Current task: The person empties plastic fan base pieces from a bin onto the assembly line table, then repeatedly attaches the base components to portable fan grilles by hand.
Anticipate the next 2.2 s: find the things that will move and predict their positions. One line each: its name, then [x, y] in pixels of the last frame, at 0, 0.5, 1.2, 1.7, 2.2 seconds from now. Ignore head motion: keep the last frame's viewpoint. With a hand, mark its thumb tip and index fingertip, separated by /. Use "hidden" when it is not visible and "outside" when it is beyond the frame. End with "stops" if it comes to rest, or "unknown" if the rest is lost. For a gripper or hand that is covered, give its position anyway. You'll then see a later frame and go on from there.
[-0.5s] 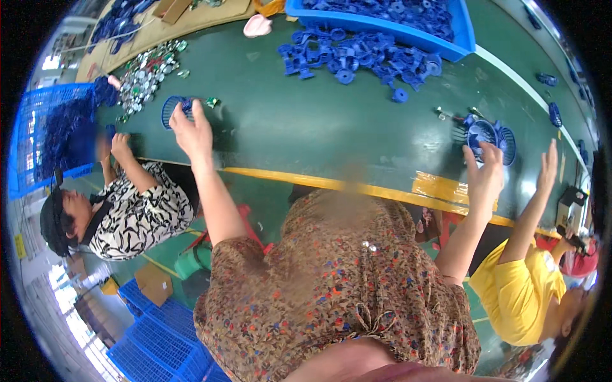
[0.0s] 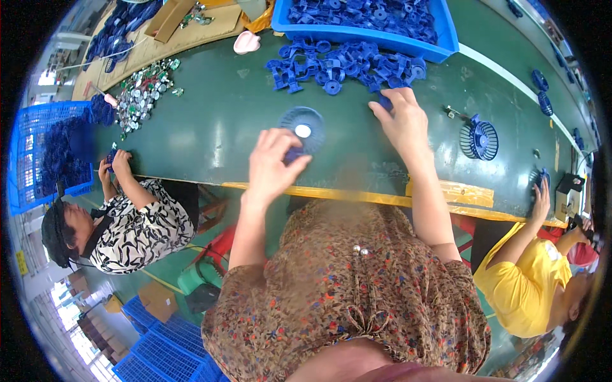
blue fan grille with motor: [301, 132] [317, 138] [347, 149] [345, 149] [342, 148]
blue plastic fan base piece: [384, 100] [390, 124] [401, 129] [334, 151] [334, 149]
left hand: [306, 158]/[296, 147] [289, 151]/[287, 127] [310, 156]/[310, 150] [313, 152]/[312, 149] [327, 140]/[312, 128]
right hand: [375, 105]/[386, 94] [395, 123]/[387, 118] [401, 141]/[409, 127] [346, 159]/[347, 143] [345, 155]/[348, 147]

